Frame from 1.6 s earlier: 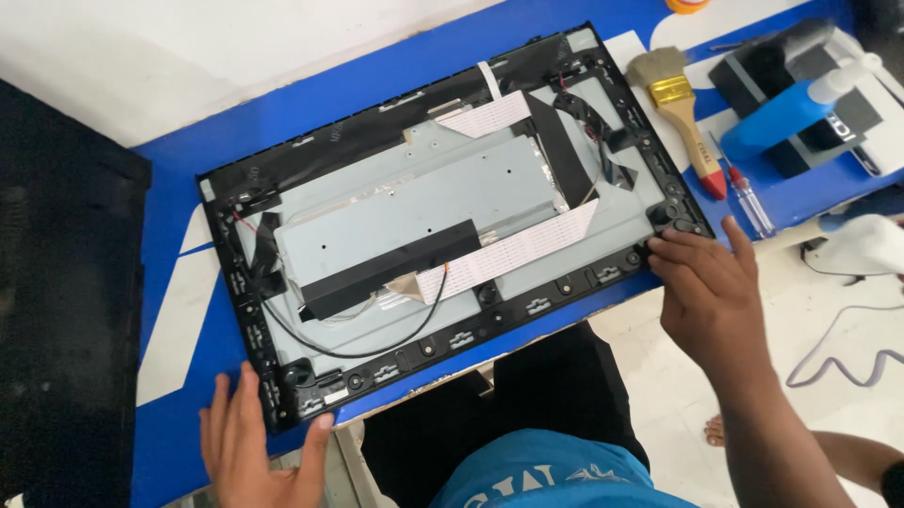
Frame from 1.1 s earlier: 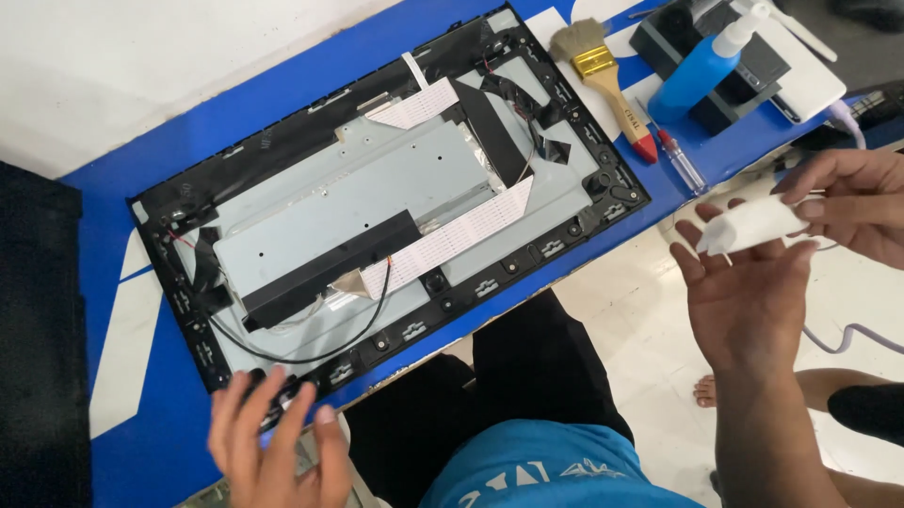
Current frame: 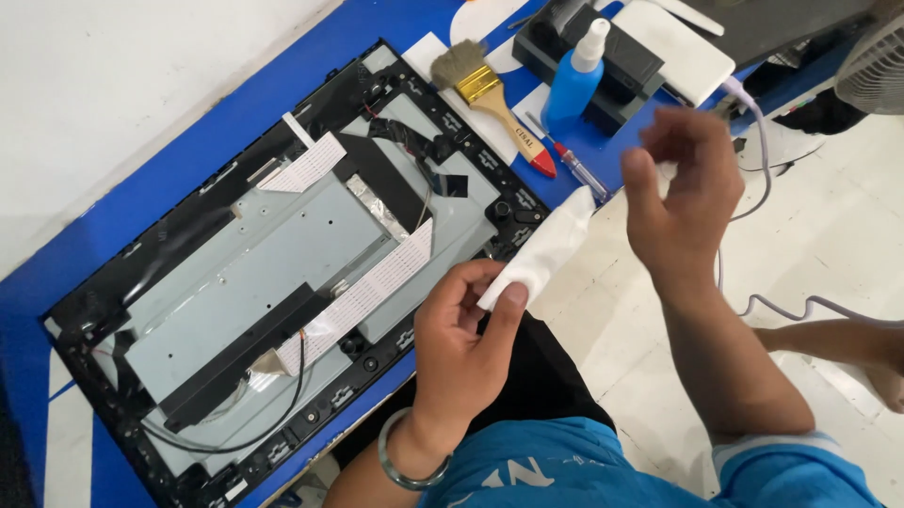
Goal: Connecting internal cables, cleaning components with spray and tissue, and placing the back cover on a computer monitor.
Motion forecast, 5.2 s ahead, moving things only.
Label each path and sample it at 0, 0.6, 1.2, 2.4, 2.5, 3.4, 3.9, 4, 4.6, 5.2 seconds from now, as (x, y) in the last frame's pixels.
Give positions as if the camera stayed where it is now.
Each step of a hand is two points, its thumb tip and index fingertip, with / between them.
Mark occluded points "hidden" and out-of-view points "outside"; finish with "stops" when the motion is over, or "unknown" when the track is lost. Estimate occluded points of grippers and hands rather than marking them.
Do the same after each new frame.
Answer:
white tissue: (541, 253) (295, 370) (255, 389) (225, 298) (228, 296) (223, 292) (191, 319) (210, 310) (234, 304) (235, 301)
blue spray bottle: (573, 85) (561, 147) (339, 412) (289, 392) (299, 332) (250, 258) (221, 358) (245, 359) (324, 360) (310, 367)
left hand: (519, 291)/(513, 276) (280, 415)/(260, 380) (231, 397)/(247, 382) (184, 328)/(222, 301) (183, 332)/(218, 292) (199, 335)/(219, 282) (151, 322)/(200, 289) (151, 317)/(191, 284) (173, 319)/(213, 278) (176, 315)/(214, 284)
right hand: (632, 143)/(656, 122) (566, 142)/(547, 95) (327, 430)/(268, 386) (276, 422)/(223, 377) (294, 346)/(239, 301) (255, 270)/(167, 201) (231, 388)/(154, 302) (241, 373)/(188, 292) (326, 322)/(266, 320) (320, 337)/(248, 325)

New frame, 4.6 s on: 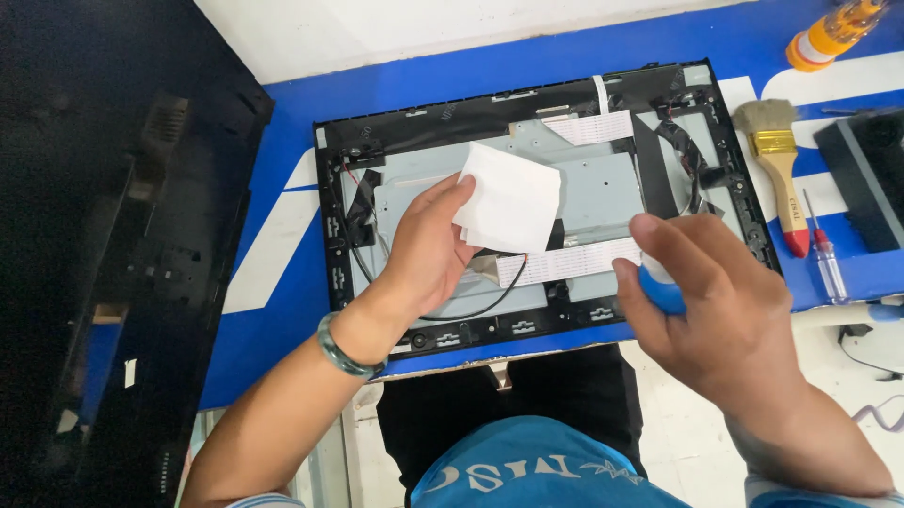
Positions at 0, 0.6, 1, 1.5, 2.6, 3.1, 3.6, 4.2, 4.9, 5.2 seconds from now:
white tissue: (510, 198) (514, 196) (513, 195) (515, 197) (519, 239) (416, 157) (480, 210) (400, 150) (399, 208) (447, 211)
blue spray bottle: (661, 284) (604, 283) (609, 291) (587, 287) outside (864, 196) (847, 211) stops
left hand: (469, 181)/(498, 168) (470, 179)/(500, 173) (468, 180)/(499, 167) (470, 182)/(501, 171) (472, 221)/(504, 199) (358, 141)/(395, 118) (443, 171)/(479, 179) (339, 161)/(361, 135) (330, 161)/(340, 135) (333, 160)/(341, 137)
right hand: (629, 255)/(643, 224) (585, 265)/(572, 221) (590, 272)/(580, 234) (563, 270)/(562, 231) (881, 178)/outside (892, 201)/(890, 209) (526, 190)/(500, 154) (442, 154)/(415, 148) (463, 214)/(411, 233) (519, 212)/(461, 235)

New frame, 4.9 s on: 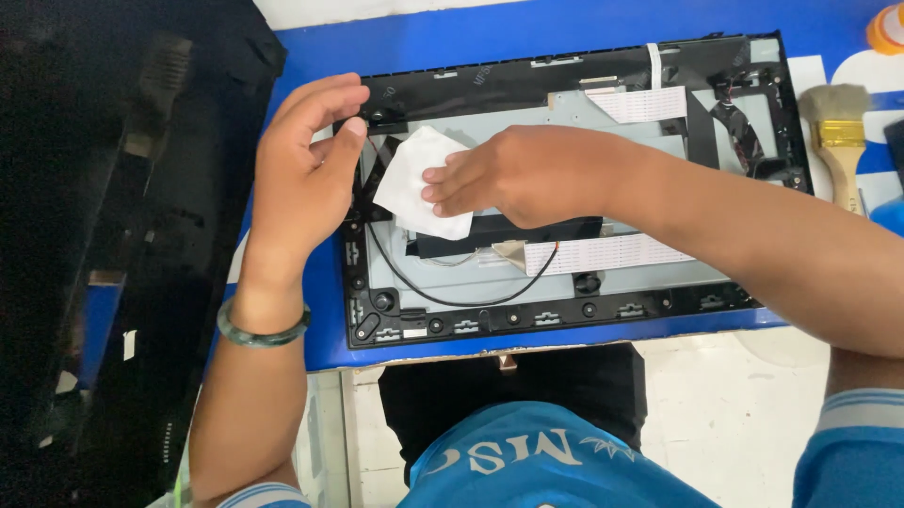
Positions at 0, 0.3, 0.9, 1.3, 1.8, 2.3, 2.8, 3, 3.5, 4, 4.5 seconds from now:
white tissue: (425, 181) (477, 187) (627, 178) (679, 187) (707, 173) (404, 153) (495, 212) (552, 212) (664, 205) (706, 192) (527, 48)
left hand: (356, 124)/(368, 94) (359, 122)/(368, 96) (365, 114)/(368, 95) (364, 117)/(366, 97) (380, 127)/(388, 109) (337, 113)/(346, 91) (347, 117)/(357, 95) (352, 117)/(361, 96) (346, 125)/(358, 102) (378, 130)/(385, 106) (347, 154)/(384, 107)
right hand: (494, 191)/(437, 209) (554, 194)/(490, 214) (703, 198)/(641, 208) (753, 200)/(696, 211) (746, 168)/(721, 140) (466, 161)/(417, 161) (560, 232)/(503, 239) (588, 231)/(556, 239) (717, 227)/(682, 220) (741, 179)/(717, 150) (571, 74)/(531, 61)

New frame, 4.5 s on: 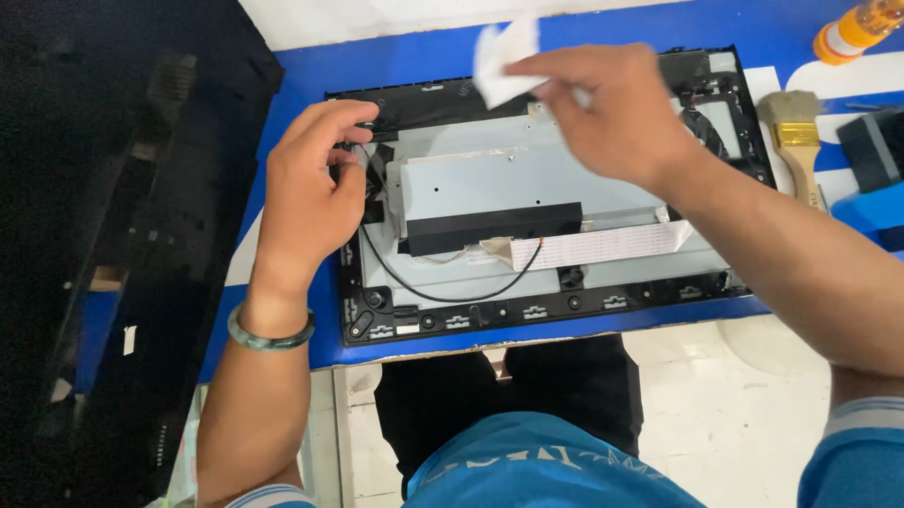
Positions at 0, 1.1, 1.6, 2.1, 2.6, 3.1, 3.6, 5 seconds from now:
white tissue: (507, 61) (580, 152) (663, 167) (557, 208) (531, 74) (454, 169) (426, 209) (410, 179)
left hand: (344, 159)/(378, 115) (354, 147)/(375, 115) (461, 176)/(466, 117) (538, 207)/(535, 172) (505, 100)/(532, 35) (444, 175)/(442, 156) (389, 206)/(410, 167) (390, 226)/(393, 170)
right hand: (547, 83)/(511, 72) (676, 179)/(613, 175) (709, 129)/(667, 106) (576, 174)/(567, 178) (579, 98)/(528, 76) (456, 182)/(453, 166) (455, 215)/(447, 220) (436, 199)/(408, 185)

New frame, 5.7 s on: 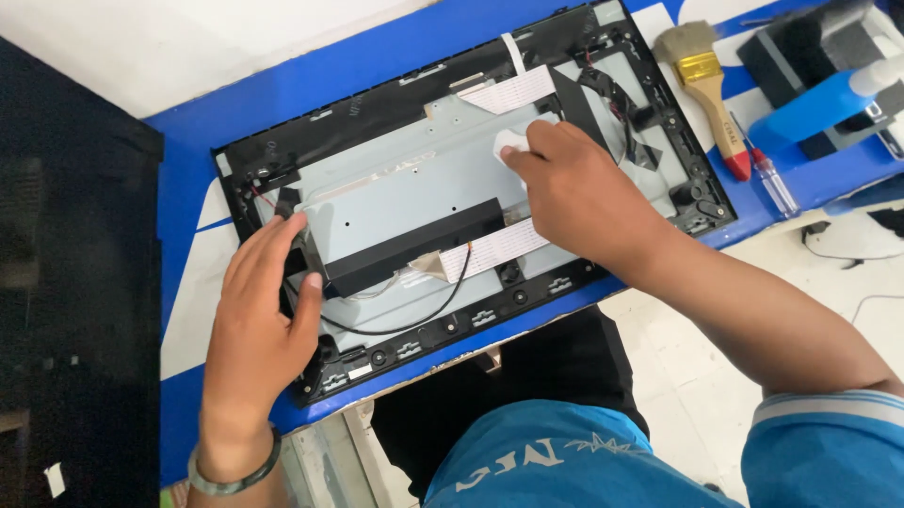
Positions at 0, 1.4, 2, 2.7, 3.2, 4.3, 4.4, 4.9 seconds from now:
white tissue: (510, 148) (482, 138) (373, 222) (435, 203) (501, 187) (586, 156) (615, 158) (518, 200)
left hand: (310, 279)/(303, 218) (303, 279)/(304, 215) (303, 271)/(293, 214) (289, 274)/(282, 214) (299, 274)/(286, 220) (298, 277)/(287, 221) (298, 274)/(287, 220) (280, 267)/(287, 222)
right hand: (532, 168)/(515, 168) (505, 161)/(494, 157) (423, 226)/(378, 217) (467, 218)/(460, 228) (544, 183)/(502, 185) (601, 168)/(606, 186) (657, 151)/(634, 163) (555, 203)/(515, 205)

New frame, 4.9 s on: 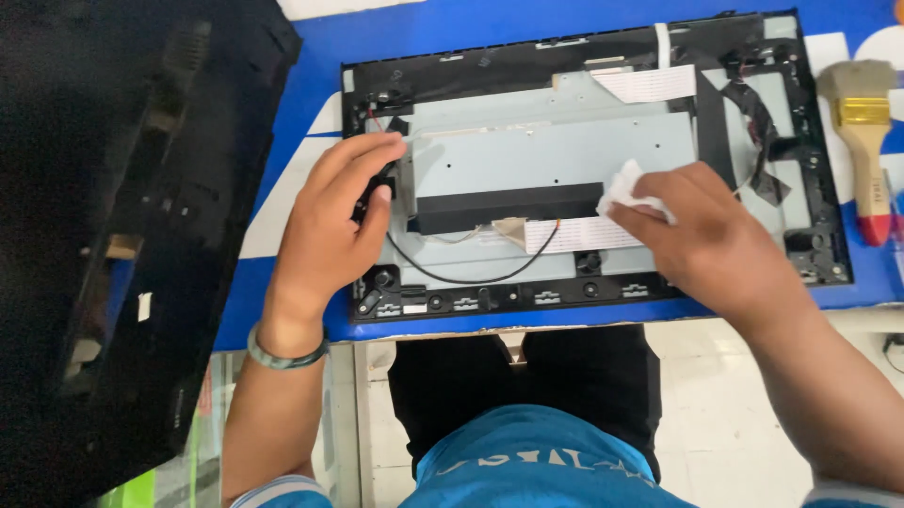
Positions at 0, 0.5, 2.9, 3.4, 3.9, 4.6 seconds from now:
white tissue: (629, 192) (766, 172) hidden outside hidden hidden
black monitor back cover: (113, 205) (113, 205) (113, 205) (113, 205) (71, 231) (20, 263)
left hand: (384, 184)/(404, 145) (389, 191)/(405, 158) (133, 470)/(95, 480) unknown
right hand: (657, 211)/(616, 199) (804, 202)/(755, 190) (780, 241)/(772, 213) (771, 243)/(756, 228) (650, 186)/(629, 173) outside

